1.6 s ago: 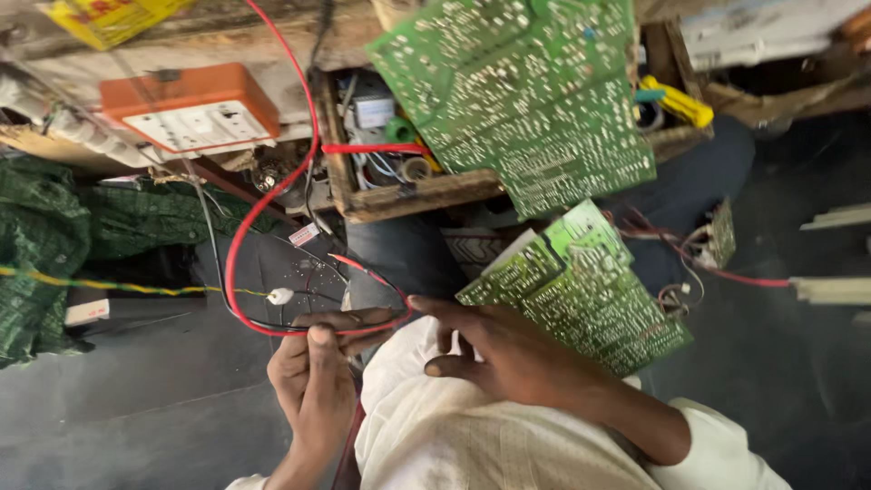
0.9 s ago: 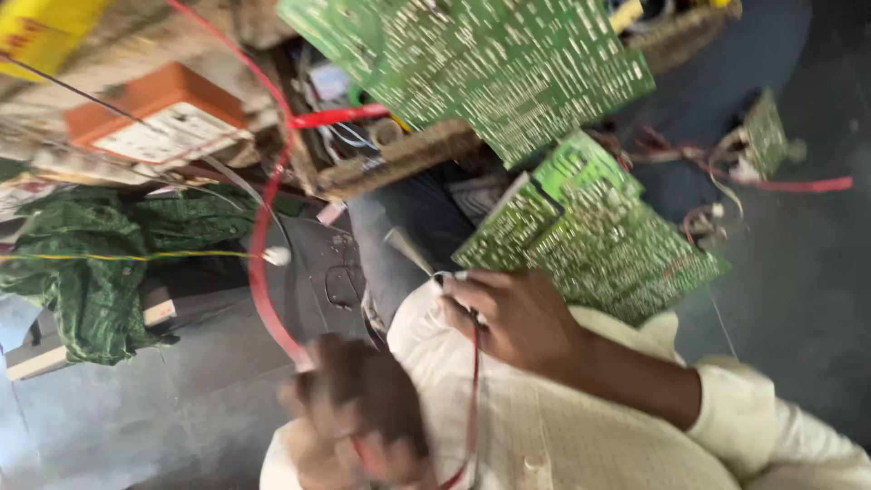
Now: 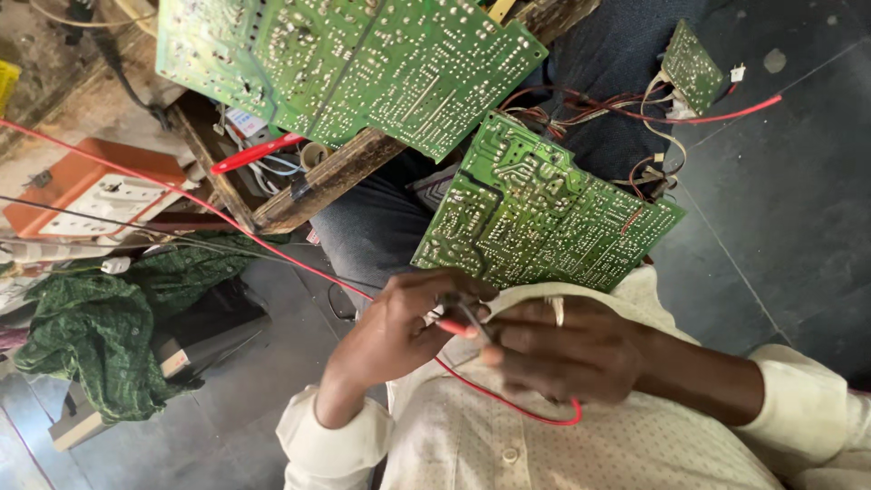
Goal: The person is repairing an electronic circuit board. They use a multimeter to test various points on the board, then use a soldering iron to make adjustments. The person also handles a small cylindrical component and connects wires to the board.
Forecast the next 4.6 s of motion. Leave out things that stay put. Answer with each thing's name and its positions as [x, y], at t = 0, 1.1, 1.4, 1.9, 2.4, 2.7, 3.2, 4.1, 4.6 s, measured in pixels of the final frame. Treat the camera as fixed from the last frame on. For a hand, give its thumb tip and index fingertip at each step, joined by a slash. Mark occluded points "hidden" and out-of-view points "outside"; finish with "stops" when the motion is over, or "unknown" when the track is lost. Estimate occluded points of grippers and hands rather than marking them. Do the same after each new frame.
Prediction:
red multimeter probe: [459, 328] [607, 227] [581, 223] [579, 228] [567, 240] [564, 249] [562, 240] [570, 242] [564, 237]
black multimeter probe: [470, 320] [422, 220] [439, 219] [445, 228] [441, 240] [447, 247] [451, 243] stops
left hand: [471, 327]/[487, 299] [479, 199]/[473, 176] [490, 201]/[486, 175] [497, 209]/[496, 184] [489, 229]/[486, 208] [486, 243]/[481, 222] [484, 242]/[478, 222] [487, 243]/[482, 217] [486, 233]/[481, 210]
right hand: [503, 374]/[497, 349] [569, 211]/[574, 192] [548, 200]/[551, 182] [538, 210]/[539, 192] [530, 217]/[529, 200] [525, 227]/[523, 215] [523, 221]/[519, 207] [529, 221]/[525, 207] [526, 214]/[525, 203]

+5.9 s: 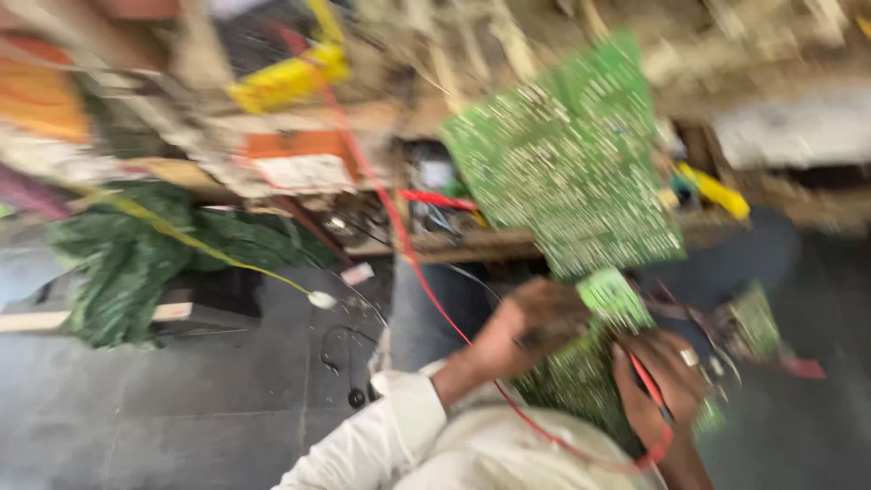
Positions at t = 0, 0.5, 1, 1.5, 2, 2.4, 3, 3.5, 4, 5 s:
red multimeter probe: [648, 382] [641, 373] [645, 381] [645, 372] [637, 362] stops
black multimeter probe: [547, 336] [546, 331] [548, 334] [543, 322] [538, 315] [544, 318] [542, 321] [541, 318] [539, 315] [548, 319]
left hand: [576, 342]/[587, 321] [577, 341]/[587, 322] [578, 339]/[586, 322] [579, 333]/[585, 315] [581, 316]/[586, 295] [579, 320]/[585, 299] [576, 327]/[586, 307] [581, 321]/[588, 300] stops
right hand: [621, 349]/[626, 339] [613, 346]/[619, 331] [618, 347]/[624, 334] [618, 340]/[624, 330] [611, 329]/[616, 319] stops

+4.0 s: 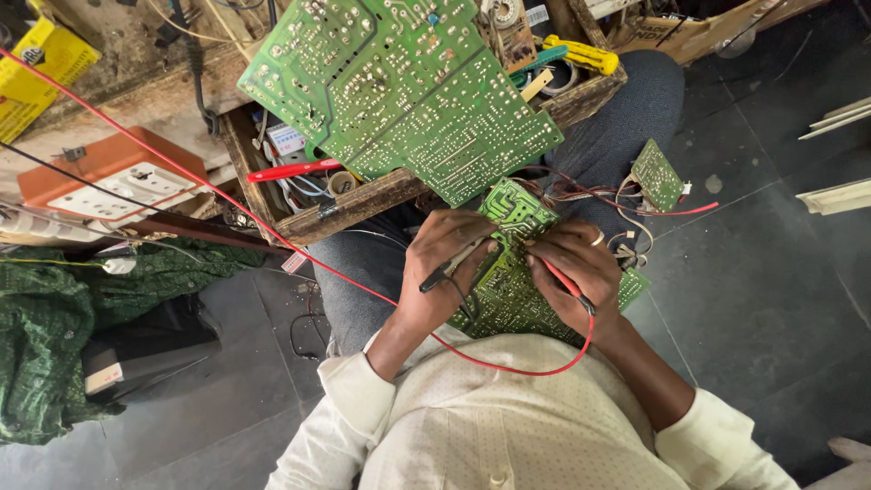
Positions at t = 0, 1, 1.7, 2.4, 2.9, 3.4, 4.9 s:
right hand: [530, 256]/[532, 243] [532, 253]/[531, 243] [522, 251]/[523, 239] [526, 259]/[526, 248] [527, 255]/[525, 243] [528, 248]/[532, 236] [520, 244]/[521, 229]

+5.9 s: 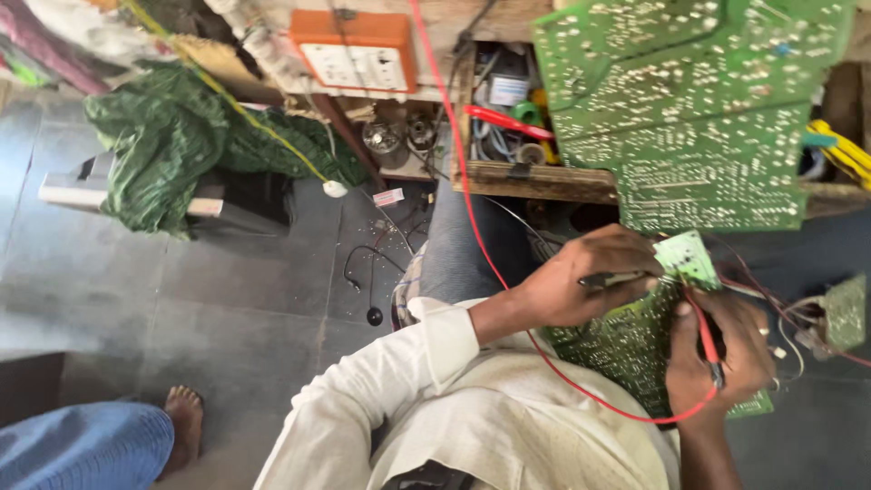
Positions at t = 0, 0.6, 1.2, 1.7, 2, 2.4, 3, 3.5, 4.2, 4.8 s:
red multimeter probe: [705, 335] [699, 330] [691, 325] [693, 325] [695, 326] [715, 334] [724, 332] [728, 328] [709, 340] [717, 343]
black multimeter probe: [612, 279] [622, 278] [612, 274] [611, 274] [612, 276] [630, 279] [623, 272] [633, 276] [630, 288] [631, 292]
left hand: [651, 289]/[659, 270] [647, 293]/[661, 271] [638, 291]/[650, 272] [639, 289]/[652, 272] [640, 289]/[652, 271] [654, 297]/[670, 275] [676, 283]/[685, 260] [680, 283]/[693, 263] [669, 298]/[680, 281] [664, 297]/[684, 277]
right hand: [688, 309]/[694, 296] [686, 312]/[692, 303] [677, 304]/[684, 290] [676, 301]/[685, 292] [677, 303]/[685, 293] [699, 302]/[707, 290] [703, 299]/[721, 287] [709, 297]/[728, 284] [690, 308]/[704, 297] [698, 302]/[711, 288]

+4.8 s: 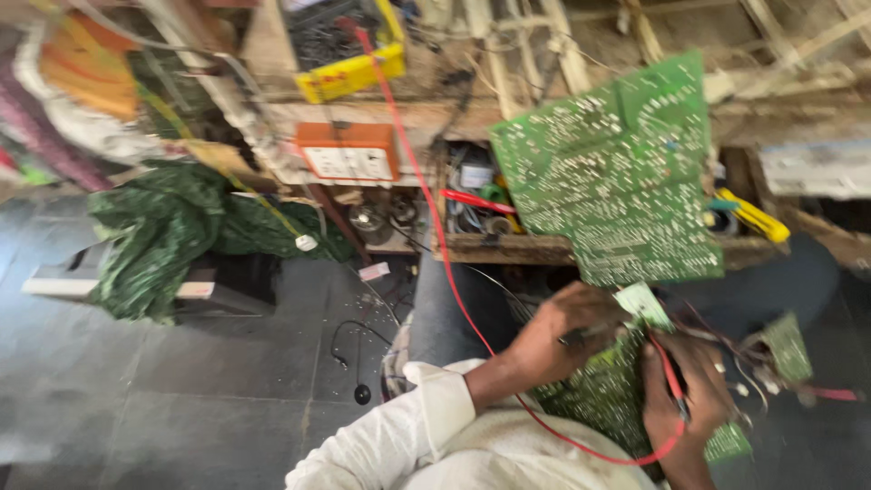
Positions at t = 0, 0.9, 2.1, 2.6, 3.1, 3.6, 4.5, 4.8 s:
red multimeter probe: [670, 373] [672, 367] [661, 377] [661, 374] [664, 376] [667, 389] [628, 420] [628, 420]
left hand: [617, 336]/[627, 315] [622, 326]/[627, 307] [612, 338]/[617, 319] [611, 336]/[618, 316] [615, 333]/[622, 316] [618, 340]/[625, 319] [431, 323]/[459, 286] [509, 285]/[548, 262]
right hand: [647, 338]/[654, 324] [651, 338]/[660, 324] [641, 349]/[649, 334] [640, 348]/[648, 334] [641, 348]/[650, 333] [661, 380]/[664, 345] [770, 216]/[765, 196] [715, 219]/[705, 189]

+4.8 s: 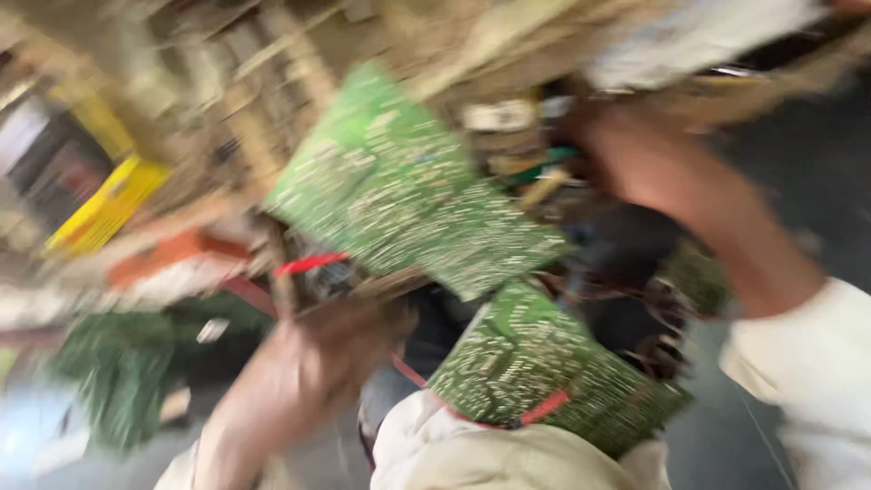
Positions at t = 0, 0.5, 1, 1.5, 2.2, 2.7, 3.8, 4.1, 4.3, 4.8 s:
red toothbrush: [312, 263] [278, 275] [528, 264] outside [797, 72] [591, 274] [528, 159] [550, 95] [546, 119] [539, 118]
left hand: [365, 362]/[394, 319] [235, 301]/[249, 276] [493, 431]/[511, 401] [557, 382]/[582, 356] [587, 288]/[573, 219] [515, 293]/[522, 263] [353, 235]/[327, 215] [351, 237]/[327, 218] stops
right hand: [572, 163]/[549, 133] [607, 193]/[602, 162] [531, 371]/[516, 342] outside [819, 143]/[777, 175] [641, 319]/[612, 297] [573, 123]/[584, 145] [600, 140]/[592, 160] [576, 150]/[576, 165] [572, 172]/[568, 187]

